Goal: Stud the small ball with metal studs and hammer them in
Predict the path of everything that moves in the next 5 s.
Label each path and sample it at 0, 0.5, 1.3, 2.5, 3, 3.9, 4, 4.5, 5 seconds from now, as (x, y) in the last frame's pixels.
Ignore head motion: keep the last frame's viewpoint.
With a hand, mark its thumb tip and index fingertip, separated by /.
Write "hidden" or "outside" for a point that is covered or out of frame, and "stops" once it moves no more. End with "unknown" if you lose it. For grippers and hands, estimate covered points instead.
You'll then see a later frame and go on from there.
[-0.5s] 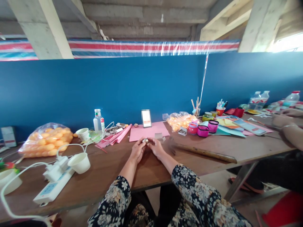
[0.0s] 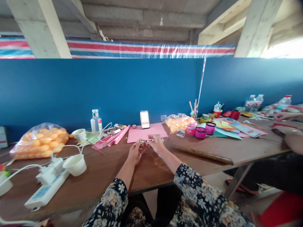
small metal-studded ball: (143, 143) (141, 144) (141, 139) (140, 138) (139, 135) (140, 132) stops
claw hammer with wooden handle: (192, 151) (185, 149) (158, 132) (154, 131) (153, 129) (154, 127) stops
left hand: (140, 141)/(142, 139) (137, 141)/(139, 139) (141, 140)/(140, 138) (138, 139)/(138, 137) (138, 137)/(138, 135) (139, 133)/(139, 132) stops
right hand: (147, 140)/(147, 136) (182, 151)/(180, 147) (158, 137)/(157, 138) (155, 135)/(153, 135) (155, 133)/(153, 131) (155, 131)/(153, 129) (155, 131)/(153, 130) (155, 130)/(153, 129) (154, 128)/(153, 130)

